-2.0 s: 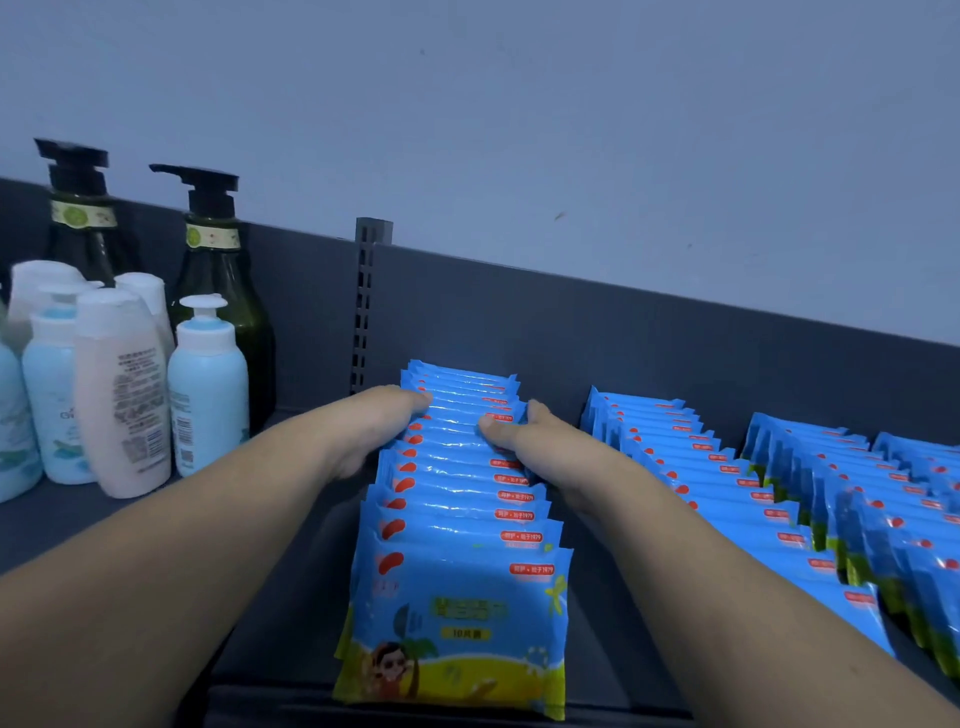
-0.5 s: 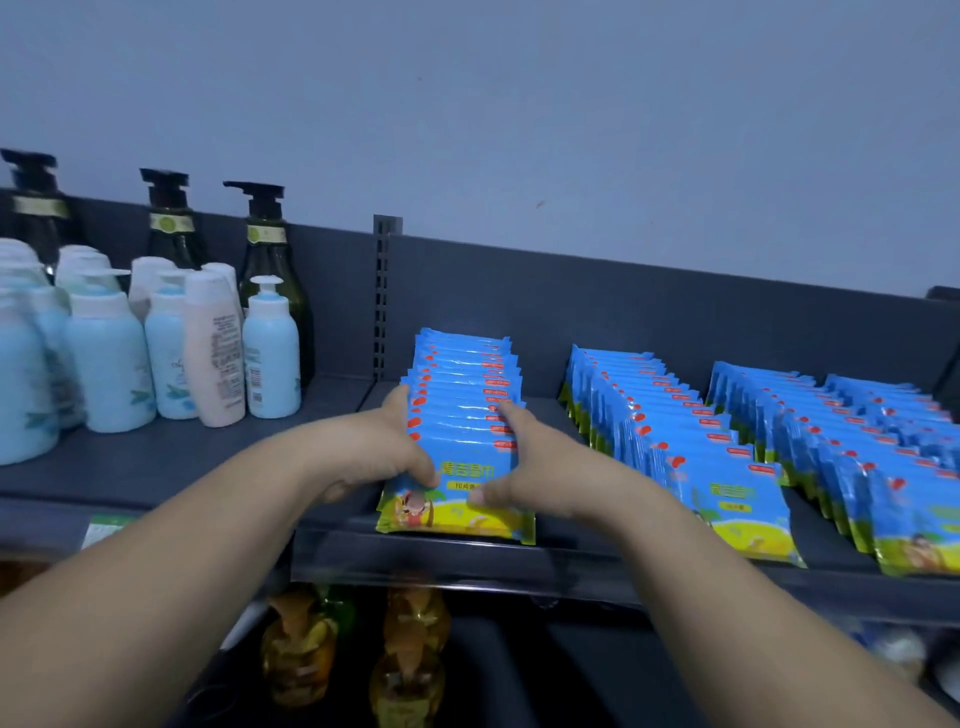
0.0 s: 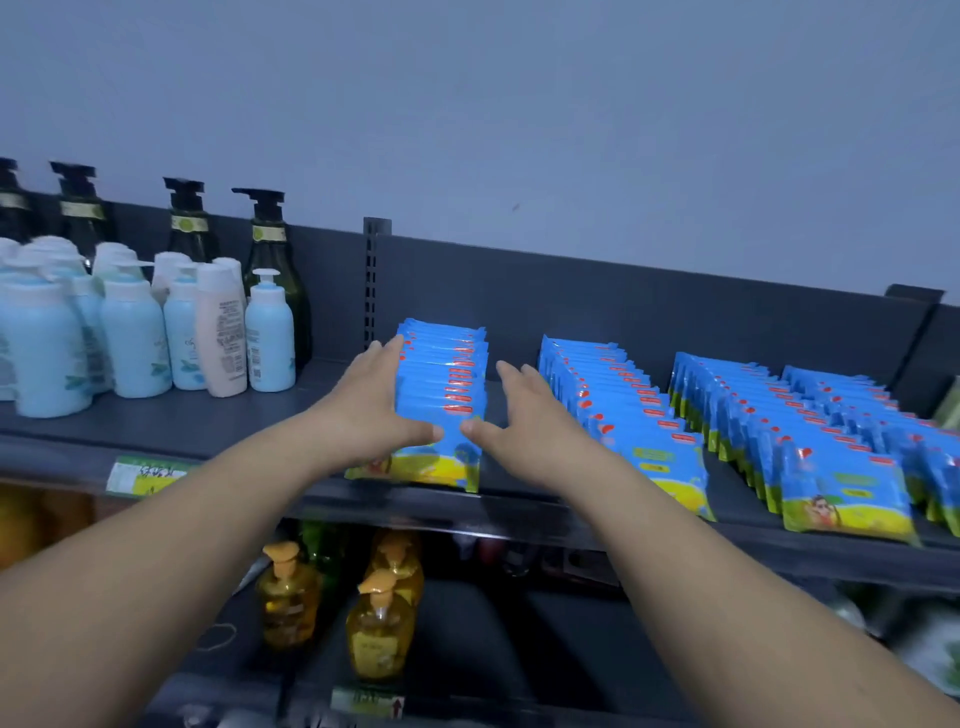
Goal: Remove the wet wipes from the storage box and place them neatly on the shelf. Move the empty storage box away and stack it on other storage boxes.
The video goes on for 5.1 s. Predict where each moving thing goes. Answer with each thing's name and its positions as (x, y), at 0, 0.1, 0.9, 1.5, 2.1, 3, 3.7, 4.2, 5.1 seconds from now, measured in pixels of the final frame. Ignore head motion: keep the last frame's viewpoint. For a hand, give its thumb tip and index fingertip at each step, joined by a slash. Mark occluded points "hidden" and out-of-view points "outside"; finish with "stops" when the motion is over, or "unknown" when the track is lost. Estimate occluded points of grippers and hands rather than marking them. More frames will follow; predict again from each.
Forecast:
left hand: (443, 433)/(418, 343) (468, 451)/(427, 337) outside/(705, 527) unknown
right hand: (463, 422)/(496, 362) (491, 437)/(521, 372) outside unknown

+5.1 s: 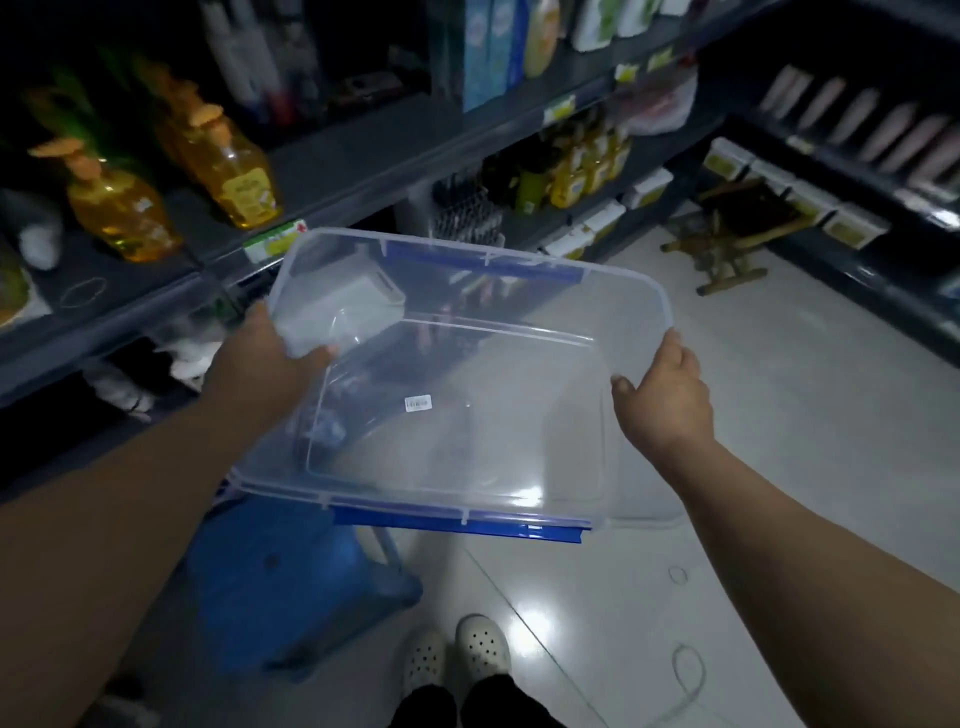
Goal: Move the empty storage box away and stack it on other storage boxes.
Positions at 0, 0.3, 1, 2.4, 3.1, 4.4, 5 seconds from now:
clear plastic storage box with blue latches: (462, 393) (575, 396) (878, 416) outside outside outside outside
left hand: (337, 341)/(283, 318) (483, 313)/(433, 273) (853, 298)/(809, 247) outside outside outside outside
right hand: (621, 370)/(678, 326) (755, 423)/(835, 397) outside outside unknown

